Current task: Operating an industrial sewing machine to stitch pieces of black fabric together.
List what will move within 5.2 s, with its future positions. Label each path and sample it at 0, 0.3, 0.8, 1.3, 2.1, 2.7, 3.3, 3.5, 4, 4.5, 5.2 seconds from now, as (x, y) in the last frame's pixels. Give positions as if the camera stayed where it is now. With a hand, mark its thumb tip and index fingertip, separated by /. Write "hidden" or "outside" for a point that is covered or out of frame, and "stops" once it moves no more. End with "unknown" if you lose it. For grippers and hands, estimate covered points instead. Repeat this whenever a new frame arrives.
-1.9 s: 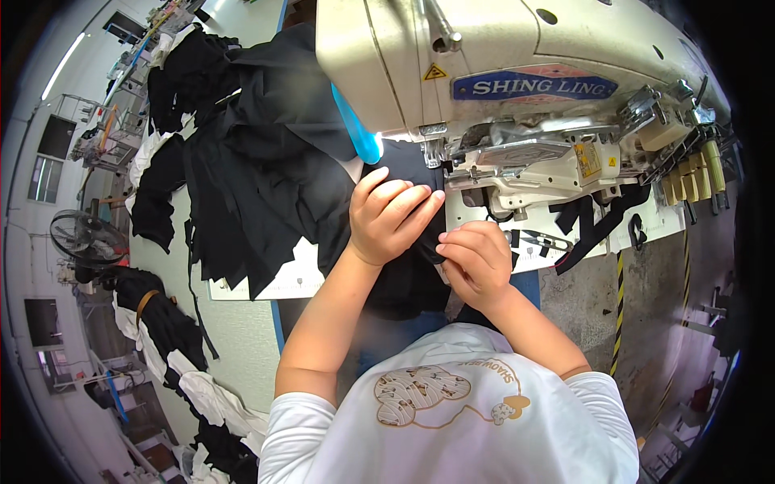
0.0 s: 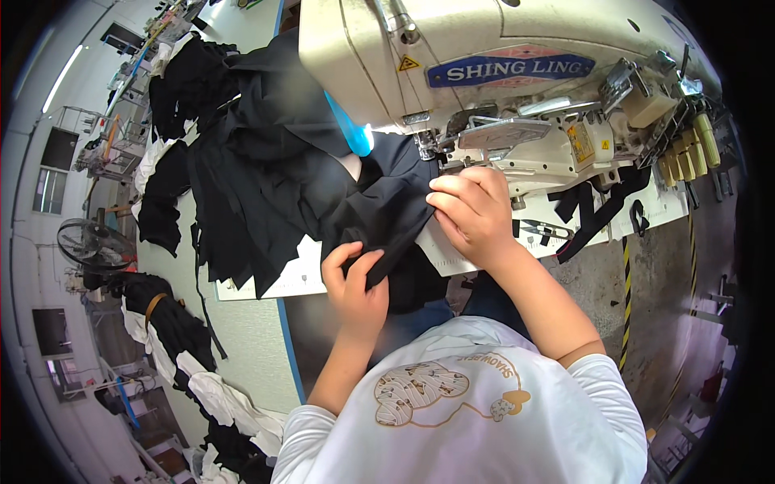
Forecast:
black fabric garment: (339, 145) (346, 152) (344, 152) (342, 152) (340, 149) (330, 162) (336, 155) (338, 146) stops
left hand: (378, 264)/(378, 247) (364, 281)/(360, 251) (338, 267)/(339, 235) (341, 283)/(336, 241) (423, 234)/(429, 194) (409, 167)/(413, 150) (424, 197)/(432, 186) (431, 194)/(430, 194) (429, 195)/(429, 197) (422, 193)/(434, 182) (421, 196)/(431, 189)
right hand: (440, 208)/(433, 199) (428, 210)/(418, 203) (399, 225)/(396, 221) (391, 224)/(394, 221) (449, 262)/(443, 250) (449, 174)/(448, 163) (448, 245)/(445, 236) (449, 256)/(446, 245) (450, 256)/(446, 243) (448, 245)/(442, 230) (446, 227)/(441, 213)

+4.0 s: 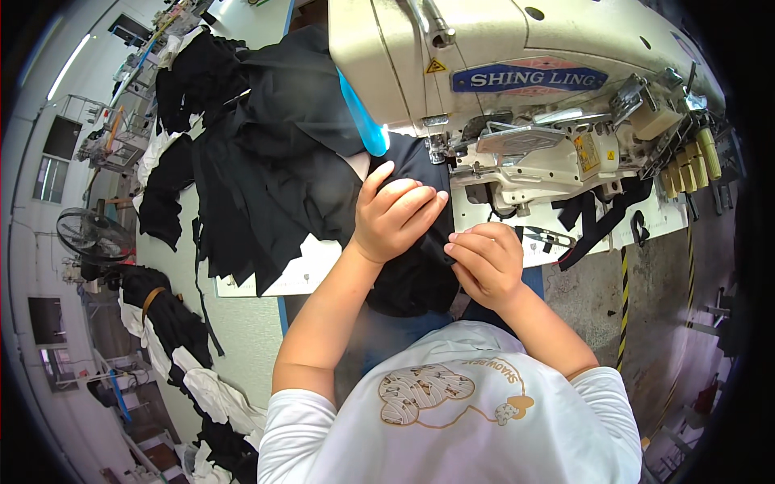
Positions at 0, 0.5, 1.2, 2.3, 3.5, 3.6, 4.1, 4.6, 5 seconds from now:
black fabric garment: (349, 145) (345, 149) (347, 146) (345, 141) (346, 161) stops
left hand: (436, 198)/(437, 200) (429, 196)/(442, 186) (429, 199)/(439, 192) (425, 192)/(430, 188) (310, 263)/(310, 228) (319, 261)/(316, 232) (345, 250)/(338, 249) (376, 241)/(364, 230) (352, 241)/(359, 246)
right hand: (455, 259)/(452, 246) (453, 248)/(449, 234) (452, 230)/(448, 216) (450, 203)/(444, 192) (415, 222)/(406, 216) (415, 224)/(404, 219) (402, 235)/(403, 223) (403, 228)/(403, 218) (410, 212)/(404, 208)

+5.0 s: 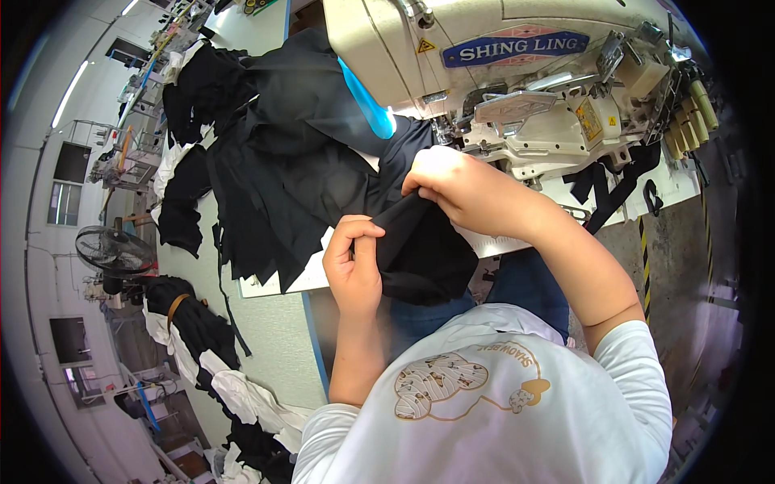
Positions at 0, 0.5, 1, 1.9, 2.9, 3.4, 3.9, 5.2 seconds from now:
black fabric garment: (356, 148) (356, 148) (357, 147) (344, 151) (359, 139) (357, 136) stops
left hand: (370, 228)/(377, 231) (380, 231)/(371, 218) (450, 228)/(449, 187) (424, 156)/(439, 140) (427, 192)/(450, 164) (431, 187)/(445, 167) (421, 181)/(440, 167) (423, 184)/(439, 153)
right hand: (423, 195)/(418, 191) (421, 201)/(422, 192) (472, 237)/(462, 221) (473, 167)/(471, 159) (468, 225)/(466, 212) (465, 210)/(461, 198) (463, 187)/(457, 176) (467, 166)/(454, 156)

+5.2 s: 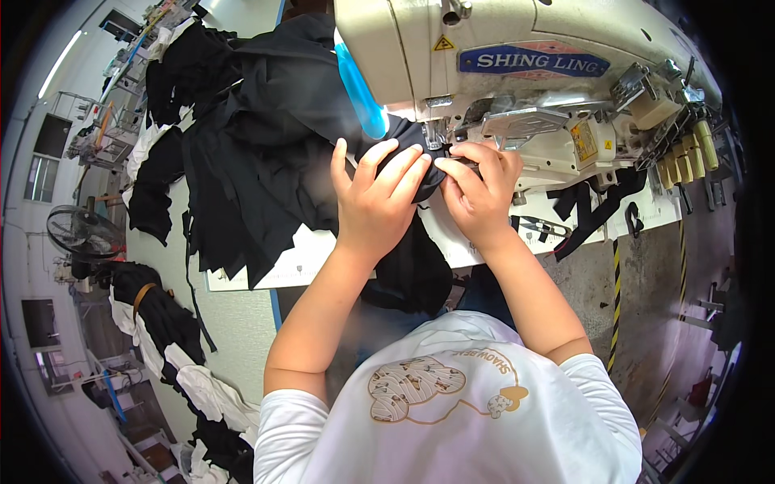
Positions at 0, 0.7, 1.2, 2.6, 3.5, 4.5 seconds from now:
black fabric garment: (339, 127) (337, 142) (319, 146) (337, 143) (324, 142) (320, 134)
left hand: (405, 188)/(426, 158) (408, 249)/(372, 216) (260, 240)/(222, 201) (407, 212)/(393, 202) (407, 228)/(376, 193) (355, 231)/(369, 220)
right hand: (452, 174)/(441, 163) (423, 222)/(409, 209) (390, 251)/(389, 234) (447, 226)/(430, 215) (433, 224)/(411, 208) (403, 199)/(391, 191)

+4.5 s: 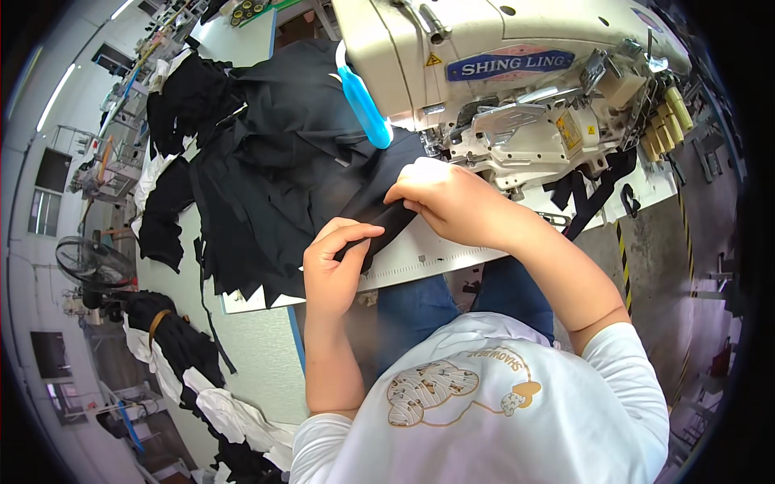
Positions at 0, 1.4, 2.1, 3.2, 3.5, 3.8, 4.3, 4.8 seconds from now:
left hand: (366, 239)/(379, 227) (420, 180)/(429, 161) (418, 186)/(434, 165) (414, 206)/(439, 178) (413, 205)/(439, 178) (415, 200)/(436, 177) (413, 195)/(428, 172) (425, 205)/(427, 172)
right hand: (409, 205)/(397, 198) (454, 184)/(448, 176) (460, 211)/(452, 204) (453, 227)/(450, 214) (450, 214)/(446, 202) (449, 208)/(444, 197) (449, 193)/(440, 183) (446, 187)/(439, 175)

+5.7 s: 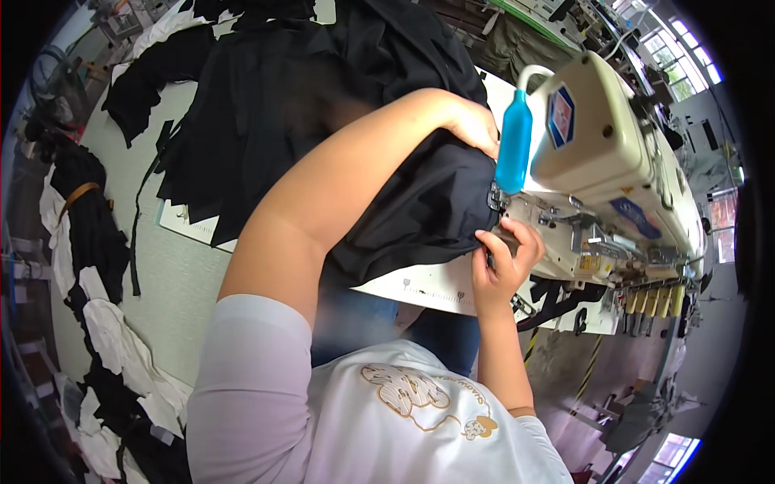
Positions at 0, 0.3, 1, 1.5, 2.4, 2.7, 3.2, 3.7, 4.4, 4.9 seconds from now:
black fabric garment: (394, 151) (402, 161) (409, 151) (411, 146) (408, 140) (426, 137) (430, 145) stops
left hand: (501, 166)/(495, 158) (482, 157)/(485, 155) (444, 219)/(468, 204) (428, 218)/(455, 206) (422, 279)/(431, 246) (389, 243)/(417, 227) (388, 244)/(406, 224) (412, 263)/(397, 226) (393, 238)/(387, 235) (434, 253)/(481, 232)
right hand: (483, 247)/(482, 237) (492, 254)/(490, 245) (490, 260)/(486, 254) (494, 265)/(484, 249) (474, 246)/(480, 236) (478, 242)/(476, 231) (452, 238)/(445, 229) (434, 240)/(441, 233) (436, 240)/(445, 235) (469, 289)/(475, 279)

